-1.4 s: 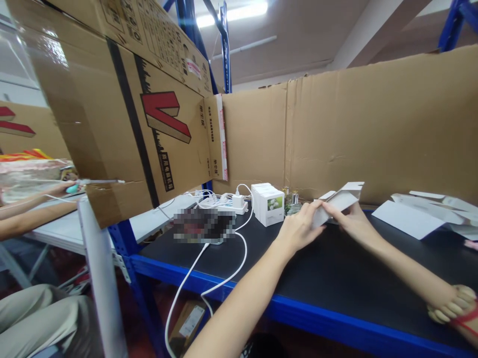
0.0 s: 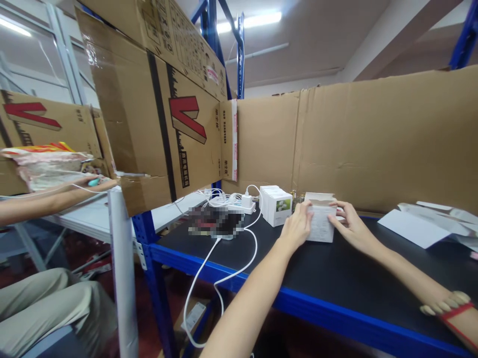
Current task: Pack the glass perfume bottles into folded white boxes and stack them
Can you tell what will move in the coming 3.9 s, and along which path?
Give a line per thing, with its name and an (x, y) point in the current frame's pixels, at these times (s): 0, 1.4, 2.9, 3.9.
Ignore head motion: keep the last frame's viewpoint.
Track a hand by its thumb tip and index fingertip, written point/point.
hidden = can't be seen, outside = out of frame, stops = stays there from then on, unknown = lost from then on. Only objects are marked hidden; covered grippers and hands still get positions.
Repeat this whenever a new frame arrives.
white perfume box with green picture: (320, 219) (308, 223) (277, 211) (267, 211)
left hand: (310, 214)/(313, 206) (297, 205)/(304, 202) (275, 190)/(285, 201) (265, 201)/(273, 204)
right hand: (330, 214)/(327, 208) (334, 219)/(329, 213) (332, 234)/(326, 237) (301, 212)/(301, 196)

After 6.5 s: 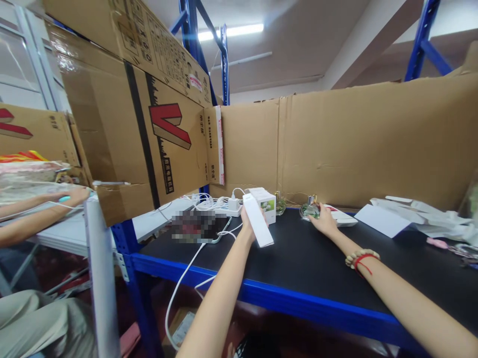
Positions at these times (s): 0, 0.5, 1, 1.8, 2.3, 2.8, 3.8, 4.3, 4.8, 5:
white perfume box with green picture: (258, 220) (256, 219) (255, 217) (255, 217) (262, 220) (263, 221) (272, 216) stops
round glass perfume bottle: (279, 206) (279, 206) (281, 205) (279, 207) (284, 208) (308, 210) stops
round glass perfume bottle: hidden hidden hidden hidden (279, 202) (279, 202) (287, 206) (290, 207) (296, 201) (296, 188)
right hand: (309, 215)/(313, 205) (314, 215)/(309, 204) (287, 211)/(281, 203) (281, 214)/(279, 200) (284, 212)/(282, 204) (316, 215)/(313, 207) (280, 210)/(283, 200) (284, 214)/(287, 203) (294, 201)/(301, 187) (292, 192)/(303, 178)

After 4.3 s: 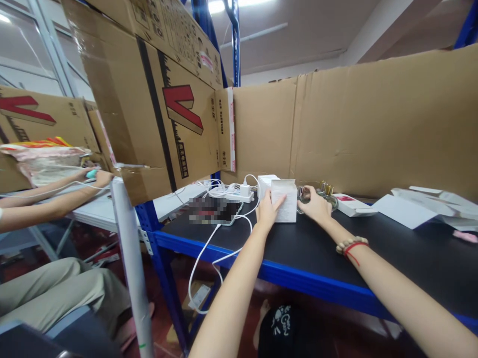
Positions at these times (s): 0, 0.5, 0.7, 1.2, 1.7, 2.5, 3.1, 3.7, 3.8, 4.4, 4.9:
round glass perfume bottle: (304, 195) (311, 189) (314, 174) (289, 188) (294, 189) hidden hidden hidden hidden hidden hidden
left hand: (284, 196)/(277, 193) (286, 196)/(278, 191) (287, 197)/(280, 192) (285, 198)/(286, 188) (286, 198)/(284, 189) (277, 192)/(277, 187) (278, 194)/(281, 189) (278, 194)/(277, 182) (278, 194)/(277, 183) (277, 195)/(280, 189) (284, 199)/(287, 192)
right hand: (297, 201)/(300, 190) (309, 188)/(317, 174) (308, 179)/(322, 164) (291, 191)/(288, 177) (288, 193)/(286, 178) (300, 189)/(289, 186) (301, 190)/(289, 184) (301, 189)/(290, 186) (301, 189)/(291, 186) (306, 185)/(301, 184) (297, 185)/(298, 179)

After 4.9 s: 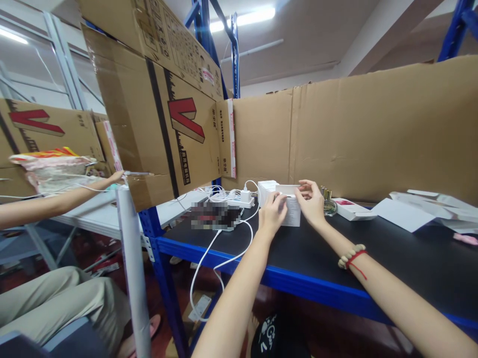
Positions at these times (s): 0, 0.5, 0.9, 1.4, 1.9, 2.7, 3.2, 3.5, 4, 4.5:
left hand: (284, 204)/(286, 197) (285, 207)/(288, 199) (284, 208)/(285, 199) (283, 207)/(286, 200) (282, 207)/(285, 197) (282, 208)/(285, 198) (283, 208)/(285, 198) (281, 208)/(285, 197) (278, 205)/(283, 195) (270, 207)/(269, 194)
right hand: (296, 189)/(296, 184) (295, 190)/(291, 193) (293, 191)/(288, 194) (291, 194)/(289, 194) (290, 193)/(289, 194) (293, 195)/(284, 201) (294, 197)/(280, 195) (295, 195)/(280, 195) (288, 197)/(285, 195) (273, 214)/(287, 202)

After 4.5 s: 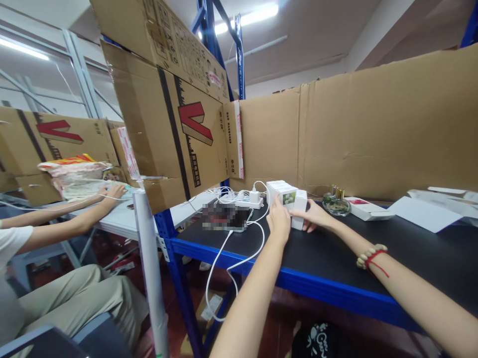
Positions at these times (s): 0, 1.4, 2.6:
left hand: (281, 208)/(279, 195) (287, 210)/(277, 204) (307, 217)/(306, 227)
right hand: (285, 215)/(298, 202) (295, 215)/(303, 213) (300, 219)/(298, 217)

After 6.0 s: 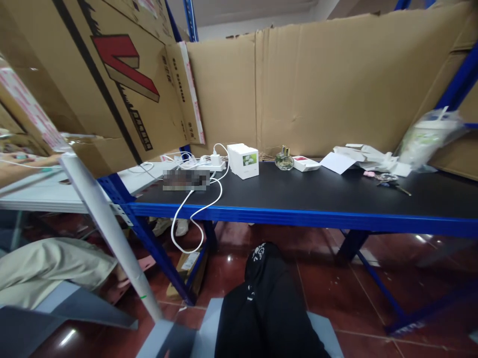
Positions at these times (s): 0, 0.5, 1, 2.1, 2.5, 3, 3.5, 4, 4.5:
folded white cardboard insert: (338, 162) (338, 162) (338, 162) (332, 161) (330, 166) (334, 151) (285, 161) (285, 162) (284, 166)

